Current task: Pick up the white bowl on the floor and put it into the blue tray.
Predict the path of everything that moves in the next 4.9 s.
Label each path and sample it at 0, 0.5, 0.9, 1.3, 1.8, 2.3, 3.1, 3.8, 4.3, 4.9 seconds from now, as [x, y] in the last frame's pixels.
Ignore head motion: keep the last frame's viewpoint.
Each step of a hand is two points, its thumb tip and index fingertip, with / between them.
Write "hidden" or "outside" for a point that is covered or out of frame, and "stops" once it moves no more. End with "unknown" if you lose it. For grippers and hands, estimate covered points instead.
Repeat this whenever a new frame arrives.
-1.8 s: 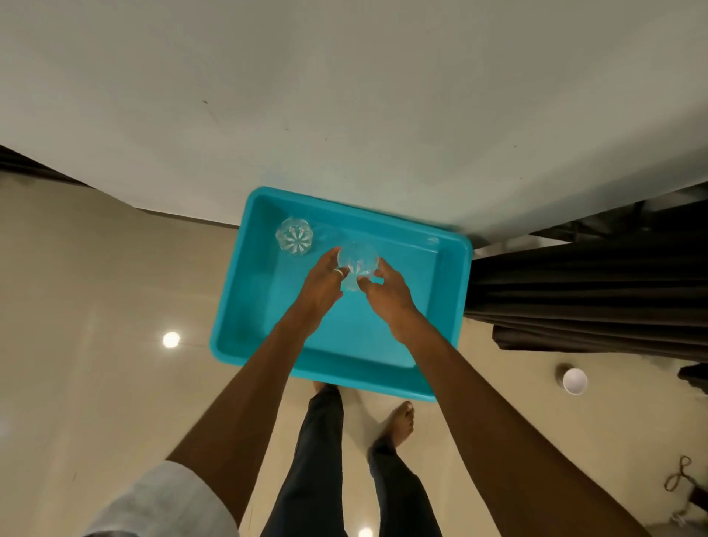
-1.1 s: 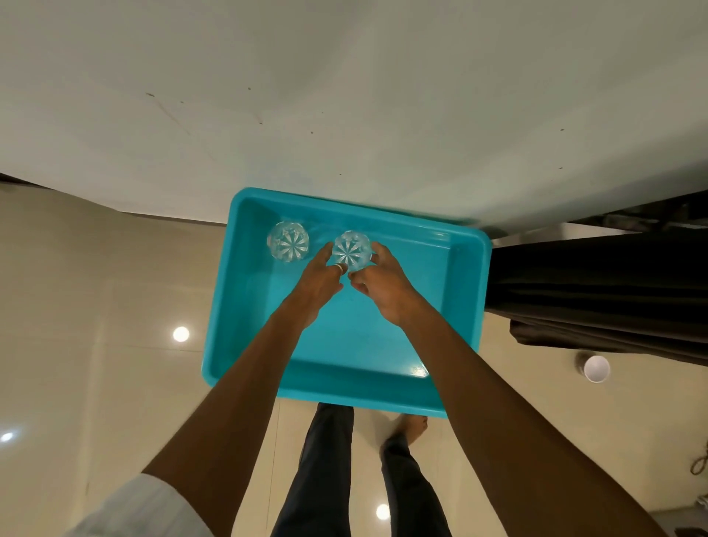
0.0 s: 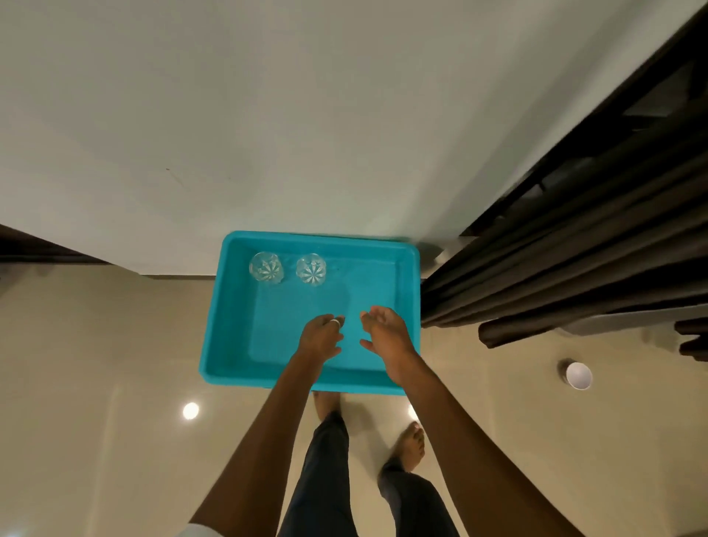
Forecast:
left hand: [339, 321]/[339, 319] [441, 406]/[440, 401] [487, 440]/[491, 429] [529, 471]/[519, 450] [669, 520]/[651, 498] outside outside outside outside outside/[697, 399]
right hand: [363, 313]/[368, 310] [471, 402]/[465, 398] [526, 449]/[520, 444] [583, 506]/[565, 504] outside outside outside outside outside outside

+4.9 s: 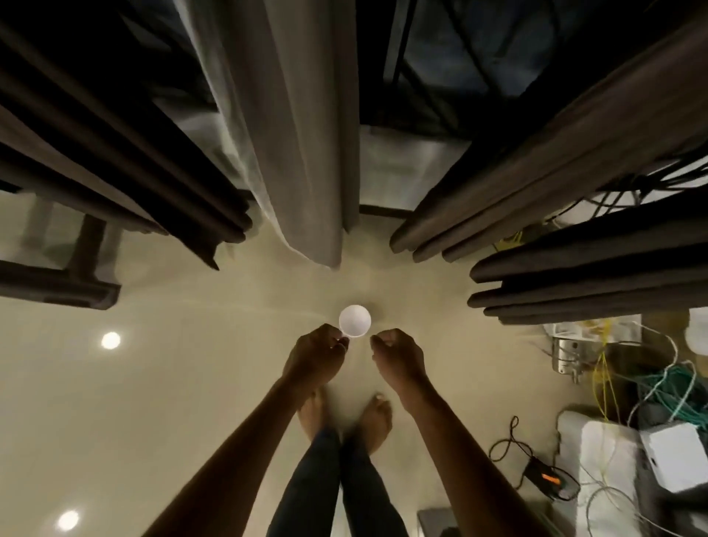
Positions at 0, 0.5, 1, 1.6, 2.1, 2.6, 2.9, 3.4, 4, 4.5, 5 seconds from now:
small white bowl: [354, 321] [354, 321] [356, 321] [353, 323] [351, 370] [323, 467] outside outside outside outside outside
left hand: [342, 341]/[343, 337] [346, 334]/[343, 329] [348, 321]/[345, 316] [334, 320]/[337, 314] [326, 366]/[328, 359] [268, 487]/[286, 449] outside outside outside outside outside
right hand: [377, 337]/[374, 339] [366, 338]/[368, 340] [362, 326]/[368, 318] [368, 319]/[369, 312] [375, 371]/[375, 360] [377, 492]/[366, 457] outside/[238, 534] outside outside outside outside

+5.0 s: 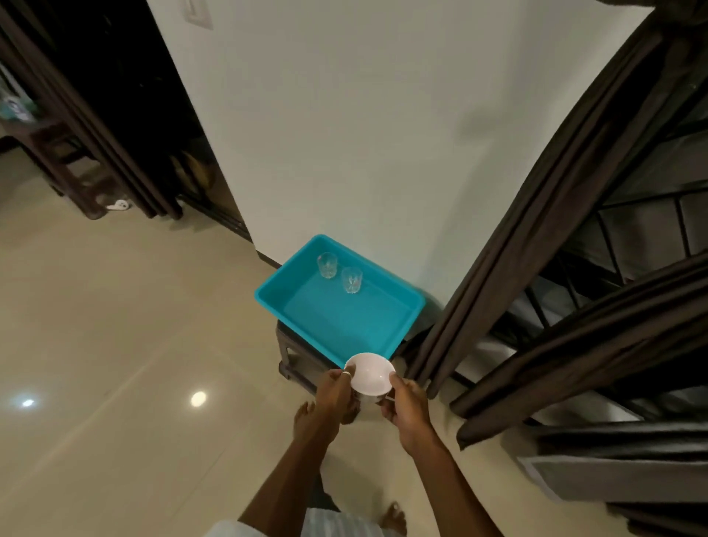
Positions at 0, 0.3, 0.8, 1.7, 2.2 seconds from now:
small white bowl: [370, 375] [362, 310] [362, 299] [380, 302] [380, 300]
left hand: [353, 366]/[350, 373] [350, 297]/[342, 303] [351, 291]/[348, 292] [364, 299]/[370, 298] [365, 304]/[366, 298]
right hand: [389, 376]/[391, 379] [377, 317]/[377, 320] [377, 302]/[381, 307] [384, 311]/[389, 311] [379, 310]/[386, 310]

